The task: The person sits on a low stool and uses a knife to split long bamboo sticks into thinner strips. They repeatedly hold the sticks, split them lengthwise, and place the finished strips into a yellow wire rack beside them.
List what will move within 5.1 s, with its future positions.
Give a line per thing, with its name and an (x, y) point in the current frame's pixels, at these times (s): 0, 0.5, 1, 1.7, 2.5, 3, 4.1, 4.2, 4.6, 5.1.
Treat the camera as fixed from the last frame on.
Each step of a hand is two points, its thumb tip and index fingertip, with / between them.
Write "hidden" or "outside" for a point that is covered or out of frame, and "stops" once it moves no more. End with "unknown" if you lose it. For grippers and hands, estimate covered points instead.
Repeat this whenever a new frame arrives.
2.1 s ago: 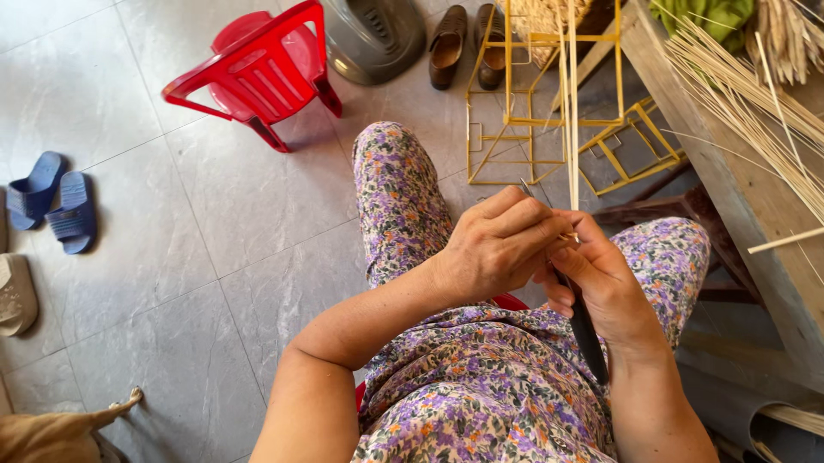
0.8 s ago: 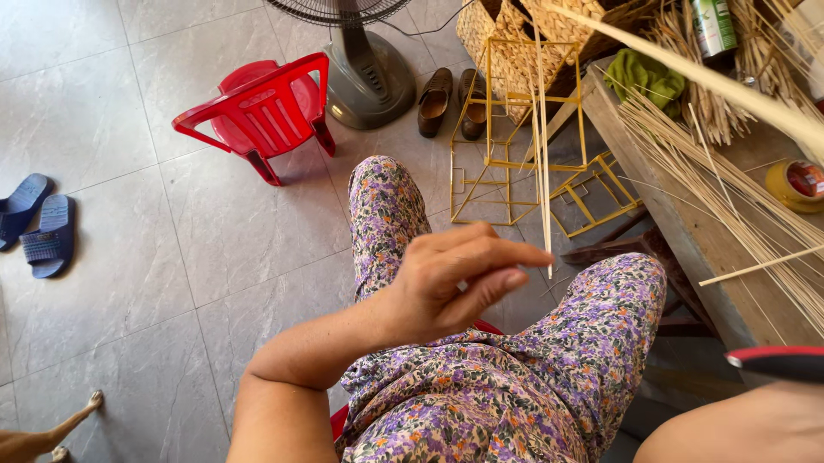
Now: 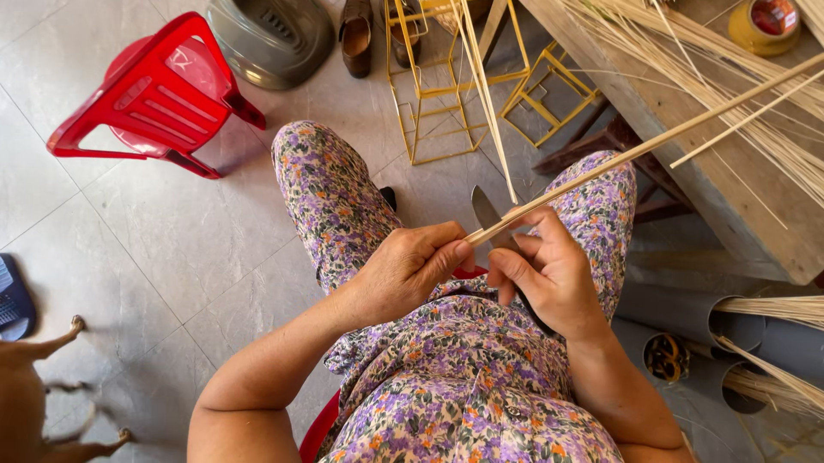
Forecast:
knife with black and red handle: (509, 255) (558, 254) (562, 241) (512, 261) (537, 260) (512, 267) (541, 262) (509, 272) (494, 278) (537, 263)
long bamboo stick: (644, 148) (637, 176) (621, 186) (627, 168) (591, 192) (575, 191) (557, 225) (558, 214) (536, 223) (480, 269)
left hand: (469, 245)/(463, 265) (461, 280)/(448, 298) (399, 304)/(389, 321) (469, 272)/(466, 293) (397, 325)/(392, 340) (471, 254)/(477, 280) (409, 302)/(410, 310) (435, 292)/(442, 296) (458, 283)/(450, 284) (399, 327)/(397, 329)
right hand: (500, 254)/(510, 223) (549, 242)/(560, 204) (557, 237)/(570, 203) (507, 265)/(516, 227) (531, 258)/(536, 219) (501, 261)/(510, 225) (528, 256)/(539, 220) (503, 269)/(509, 231) (490, 278)/(495, 239) (527, 253)/(531, 221)

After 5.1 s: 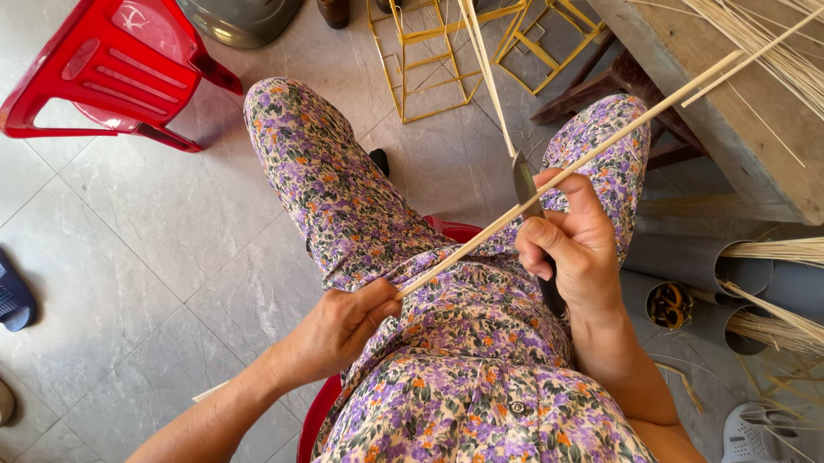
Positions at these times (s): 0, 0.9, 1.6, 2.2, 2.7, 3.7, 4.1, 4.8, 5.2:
knife with black and red handle: (538, 231) (593, 222) (634, 196) (563, 177) (569, 187) (672, 201) (629, 196) (638, 184) (644, 194)
long bamboo stick: (476, 240) (495, 223) (431, 223) (485, 187) (484, 184) (579, 178) (514, 197) (516, 214) (543, 203)
thin bamboo strip: hidden hidden hidden hidden (508, 155) (346, 148) outside outside (469, 14)
left hand: (394, 306)/(393, 307) (485, 242)/(478, 234) (430, 226)/(434, 229) (492, 188)/(500, 188) (484, 174)/(493, 167) (332, 165)/(344, 161) (307, 46)/(315, 23) (470, 18)/(459, 10) (463, 45)/(453, 29)
right hand: (527, 221)/(530, 185) (593, 197)/(604, 163) (642, 162)/(633, 149) (542, 151)/(537, 157) (561, 152)/(556, 161) (737, 151)/(722, 140) (672, 145)/(659, 142) (663, 138)/(651, 134) (679, 150)/(665, 147)

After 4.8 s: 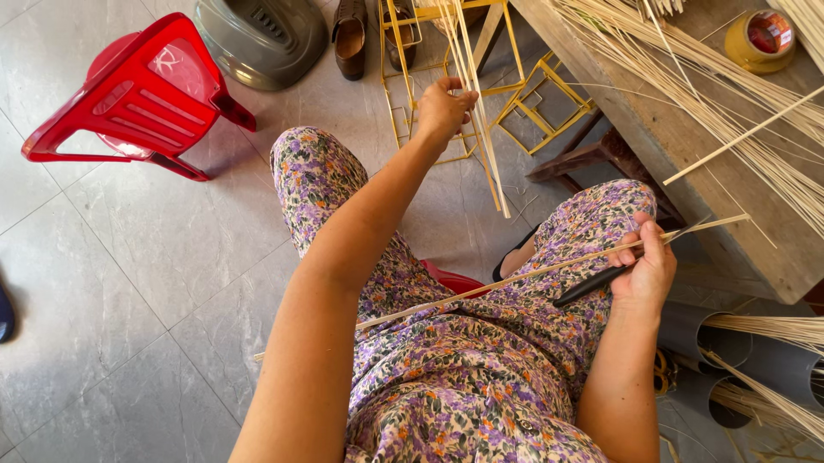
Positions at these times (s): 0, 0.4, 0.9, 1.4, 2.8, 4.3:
knife with black and red handle: (628, 264) (633, 273) (653, 273) (619, 265) (603, 380) (565, 397)
long bamboo stick: (509, 280) (535, 271) (541, 276) (374, 282) (490, 315) (466, 287)
thin bamboo strip: (469, 103) (466, 129) stops
left hand: (473, 94)/(464, 85) (465, 121)/(457, 104) (321, 328)/(332, 308) (46, 349)/(57, 342) (542, 353)/(566, 347) (522, 329)/(534, 318)
right hand: (652, 223)/(641, 218) (668, 235)/(654, 230) (712, 239)/(696, 235) (681, 219)/(655, 223) (623, 387)/(618, 303) (577, 392)/(554, 318)

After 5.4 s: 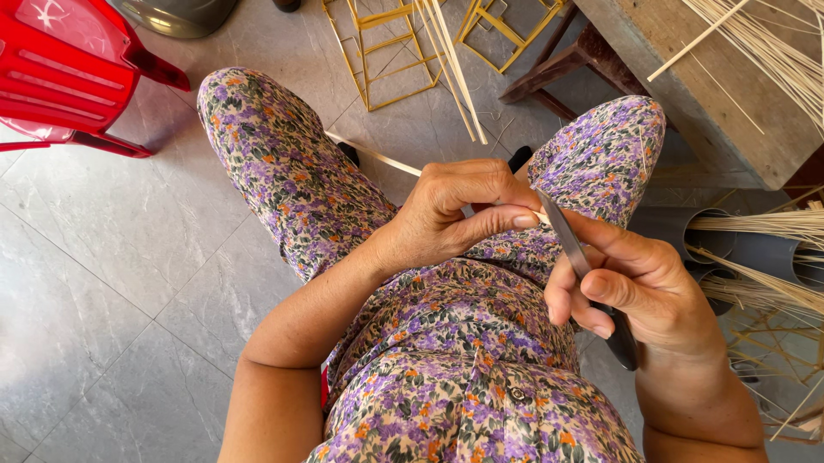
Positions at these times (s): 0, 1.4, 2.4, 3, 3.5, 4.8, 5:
knife with black and red handle: (588, 280) (576, 276) (566, 262) (569, 258) (564, 257) (560, 245) (551, 247)
long bamboo stick: (444, 183) (442, 186) (453, 198) stops
left hand: (533, 222)/(539, 207) (526, 230)/(527, 223) (525, 226)/(522, 220) (518, 226)/(521, 219) (521, 239)/(523, 232) (503, 221)/(506, 217) (500, 227)/(498, 222)
right hand: (599, 278)/(567, 216) (586, 276)/(548, 223) (574, 250)/(551, 221) (575, 249)/(542, 220) (571, 237)/(555, 230) (573, 236)/(546, 219) (564, 237)/(535, 221)

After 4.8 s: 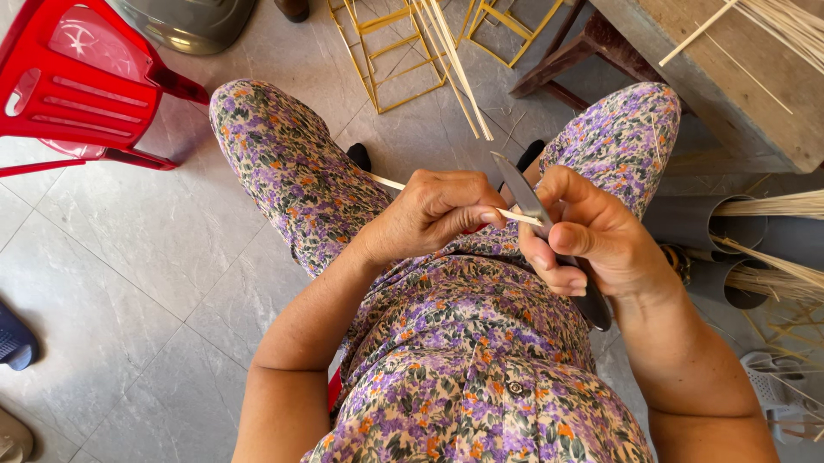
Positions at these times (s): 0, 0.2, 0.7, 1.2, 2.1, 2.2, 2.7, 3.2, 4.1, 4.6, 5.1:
knife with black and red handle: (555, 242) (547, 244) (535, 242) (525, 246) (608, 197) (544, 221) (443, 227) (499, 235) hidden hidden hidden
long bamboo stick: (444, 199) (446, 201) (451, 204) (451, 207) (482, 157) (454, 174) (418, 203) (454, 212) (467, 280) (457, 289) (415, 288)
left hand: (497, 220)/(501, 215) (495, 226)/(494, 221) (495, 226)/(496, 219) (488, 226)/(486, 220) (397, 157)/(387, 148) (400, 174)/(390, 168) (425, 215)/(405, 208) (433, 218)/(452, 192) (495, 361)/(529, 378) (510, 382)/(534, 388) (492, 372)/(500, 349)
right hand: (567, 233)/(541, 216) (558, 234)/(530, 218) (539, 247)/(521, 219) (527, 241)/(505, 217) (621, 205)/(595, 174) (545, 212)/(523, 181) (437, 219)/(427, 202) (510, 232)/(486, 209) unknown

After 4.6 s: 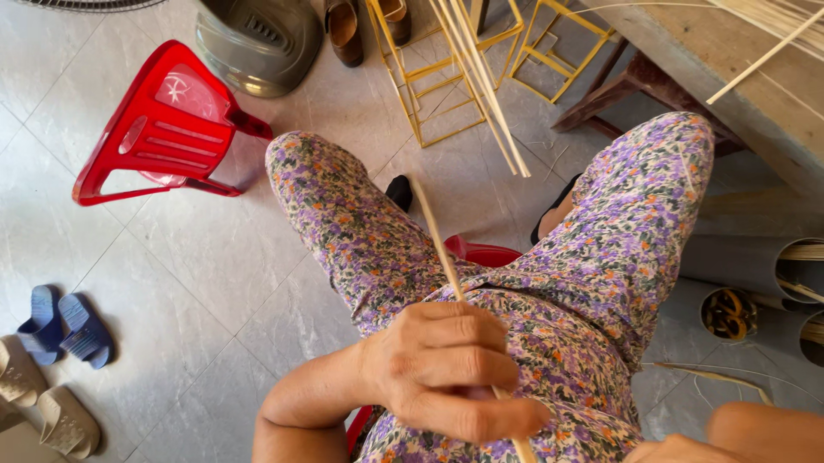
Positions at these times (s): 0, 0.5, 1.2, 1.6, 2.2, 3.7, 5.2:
knife with black and red handle: hidden hidden outside outside (589, 236) (548, 246) (563, 186)
long bamboo stick: (466, 315) (427, 313) (513, 238) (508, 181) (549, 197) (510, 201) (519, 146)
left hand: (516, 408)/(537, 414) (500, 398)/(507, 375) (535, 258)/(531, 241) (538, 184)/(519, 178) (544, 205)/(537, 200) (455, 192)/(457, 181) (494, 150)/(489, 156)

